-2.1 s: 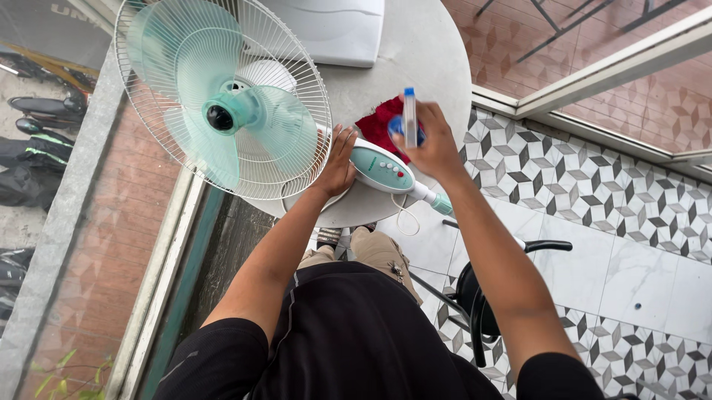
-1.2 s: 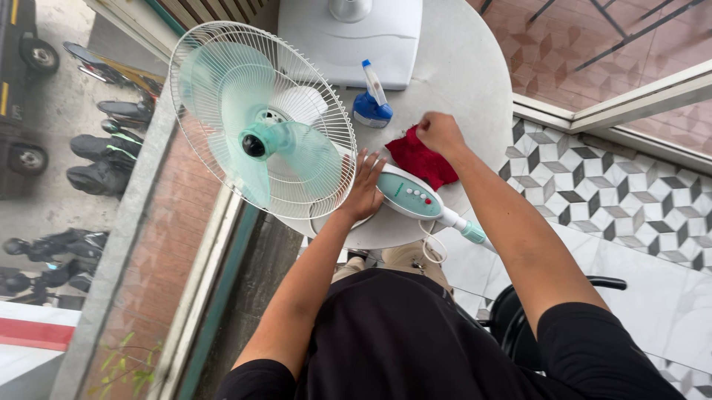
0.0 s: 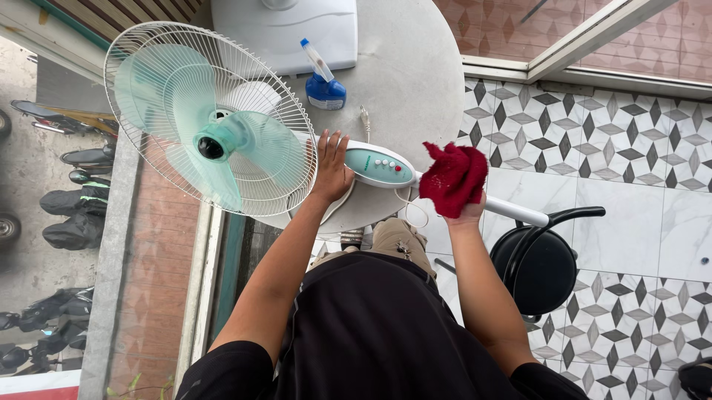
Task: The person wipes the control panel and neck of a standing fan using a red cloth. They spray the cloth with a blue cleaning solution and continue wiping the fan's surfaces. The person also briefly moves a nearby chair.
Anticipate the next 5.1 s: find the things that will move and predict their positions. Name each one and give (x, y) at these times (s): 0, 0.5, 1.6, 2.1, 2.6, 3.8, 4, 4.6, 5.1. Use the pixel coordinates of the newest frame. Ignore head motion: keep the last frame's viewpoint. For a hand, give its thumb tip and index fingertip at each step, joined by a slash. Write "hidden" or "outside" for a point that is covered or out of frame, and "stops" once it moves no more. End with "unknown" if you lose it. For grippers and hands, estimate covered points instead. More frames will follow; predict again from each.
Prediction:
red cloth: (453, 178) (418, 165) (372, 161) (379, 177) (368, 159) (391, 168) (402, 174) (361, 154) (390, 166)
left hand: (347, 169)/(345, 137) (345, 172)/(342, 139) (345, 167)/(337, 136) (353, 172)/(333, 136) (354, 172)/(340, 141) (330, 180)/(328, 139) (330, 182)/(328, 139) (333, 170)/(322, 137) (328, 182)/(327, 139)
right hand: (476, 169)/(461, 151) (430, 174)/(422, 155) (367, 175)/(363, 150) (390, 201)/(375, 179) (352, 187)/(362, 154) (382, 189)/(397, 163) (395, 198)/(404, 172) (332, 173)/(336, 139) (383, 181)/(399, 162)

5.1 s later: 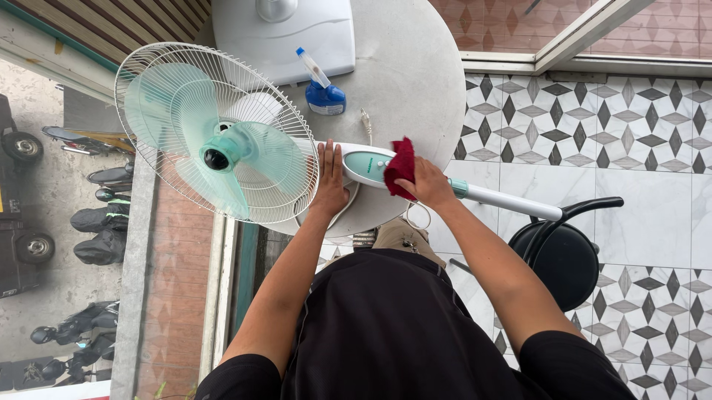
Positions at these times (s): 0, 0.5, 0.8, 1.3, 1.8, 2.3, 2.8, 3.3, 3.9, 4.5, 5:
red cloth: (400, 167) (364, 156) (376, 162) (422, 176) (363, 161) (360, 171) (363, 162) (366, 167) (373, 168) (386, 176) (382, 172)
left hand: (341, 187)/(336, 146) (346, 181)/(340, 144) (344, 183)/(339, 148) (350, 181)/(340, 148) (356, 185)/(337, 148) (355, 178)/(338, 144) (358, 185)/(336, 147) (360, 179)/(337, 146) (361, 177)/(338, 148) (351, 175)/(337, 148) (361, 172)/(337, 146)
right hand: (395, 182)/(410, 161) (365, 184)/(353, 158) (378, 181)/(371, 154) (429, 202)/(417, 178) (365, 181)/(360, 150) (372, 197)/(361, 171) (369, 187)/(361, 155) (383, 197)/(373, 172) (382, 195)/(377, 165) (394, 206)/(390, 172) (383, 201)/(393, 161)

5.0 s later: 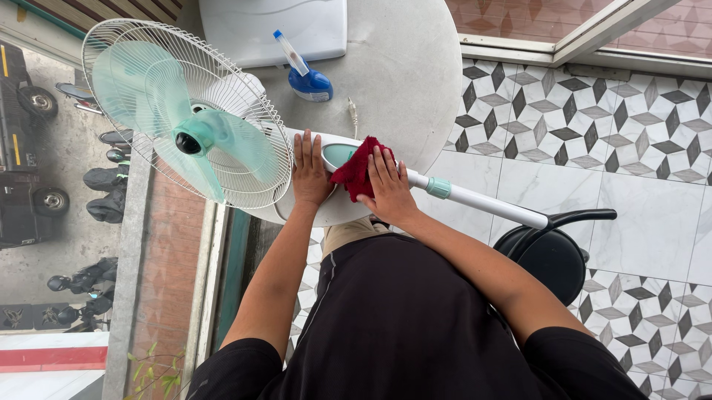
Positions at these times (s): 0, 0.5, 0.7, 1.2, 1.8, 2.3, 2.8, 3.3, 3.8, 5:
red cloth: (359, 168) (340, 164) (359, 168) (388, 179) (388, 175) (379, 168) (355, 153) (373, 163) (354, 160) (332, 157)
left hand: (342, 165)/(316, 137) (333, 168)/(316, 138) (334, 169)/(315, 139) (330, 171)/(317, 140) (329, 172)/(317, 140) (328, 171)/(314, 139) (319, 177)/(309, 139) (320, 191)/(305, 153) (325, 220)/(308, 184) (326, 230)/(306, 183)
right hand: (357, 198)/(371, 157) (341, 182)/(345, 144) (365, 184)/(379, 147) (397, 179)/(419, 162) (422, 151)/(425, 169) (358, 190)/(369, 146) (320, 155)/(322, 128) (343, 149)/(353, 145) (336, 180)/(315, 159) (308, 170)/(311, 128)

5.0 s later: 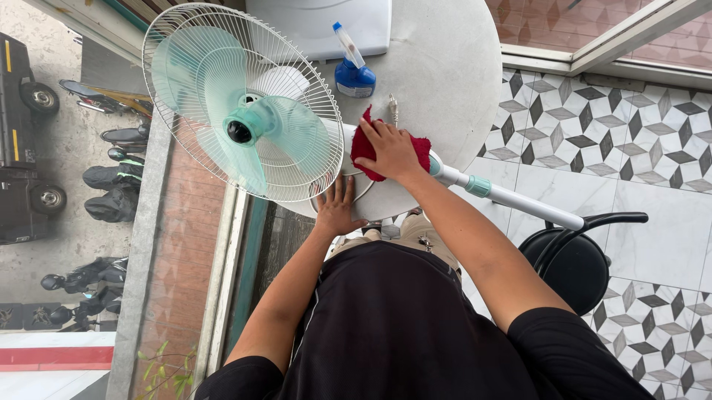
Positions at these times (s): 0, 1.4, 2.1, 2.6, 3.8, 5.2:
red cloth: (384, 150) (416, 148) (436, 162) (432, 160) (452, 164) (478, 170)
left hand: (367, 225)/(348, 177) (382, 184)/(371, 132) (380, 184)/(371, 132) (381, 179)/(370, 129) (386, 179)/(376, 128) (374, 176)/(369, 129)
right hand: (359, 163)/(365, 121) (379, 166)/(381, 149) (416, 157)/(419, 150) (414, 157)/(416, 151) (440, 185)/(440, 167) (446, 183)/(463, 162)

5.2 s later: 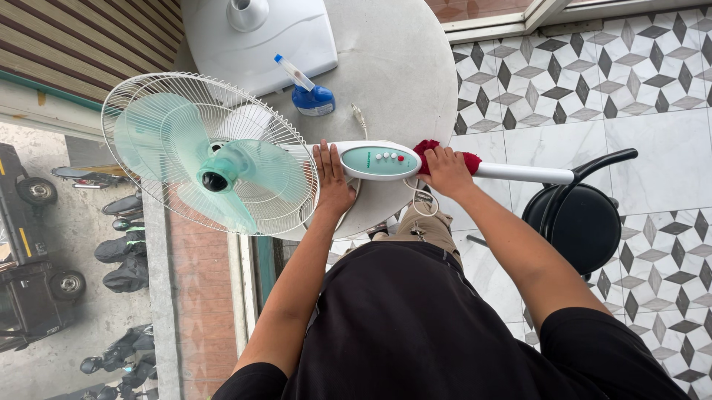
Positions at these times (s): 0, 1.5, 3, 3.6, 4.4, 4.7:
red cloth: (445, 159) (438, 151) (434, 149) (409, 156) (441, 158) (472, 133)
left hand: (347, 189)/(329, 147) (348, 190)/(330, 148) (362, 188)/(341, 146) (365, 187)/(341, 145) (372, 181)/(350, 139) (382, 201)/(361, 169)
right hand: (418, 179)/(429, 154) (428, 180)/(429, 145) (436, 181)/(431, 148) (410, 161)/(399, 134) (451, 170)/(440, 155) (493, 116)/(486, 108)

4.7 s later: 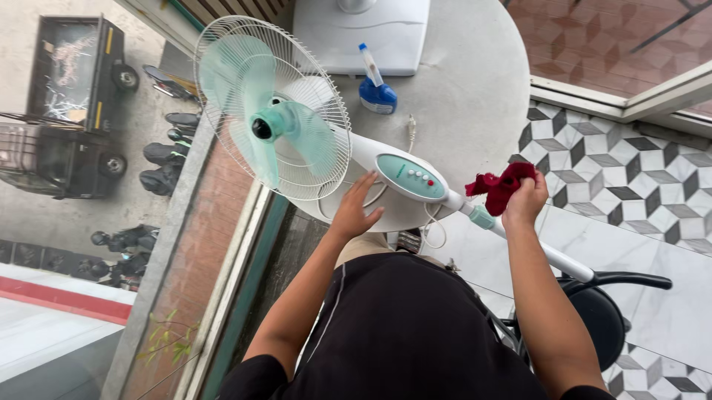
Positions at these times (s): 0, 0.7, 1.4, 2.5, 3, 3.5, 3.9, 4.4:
white and mint standing fan: (339, 144) (339, 144) (340, 154) (340, 71) (332, 49) (335, 45) (340, 20) (347, 22)
red cloth: (502, 187) (455, 153) stops
left hand: (382, 211)/(375, 174) (253, 192)/(262, 193) (253, 165)/(249, 178) (206, 37)/(210, 38) (210, 6)/(216, 12) outside/(228, 4) (245, 0)/outside (337, 100)/(330, 88)
right hand: (525, 178)/(521, 167) (466, 235)/(480, 202) (464, 249)/(473, 238) (405, 234)/(415, 224) (376, 216)/(386, 208) (370, 201)/(379, 197) (369, 176)/(381, 170) (378, 176)/(395, 169)

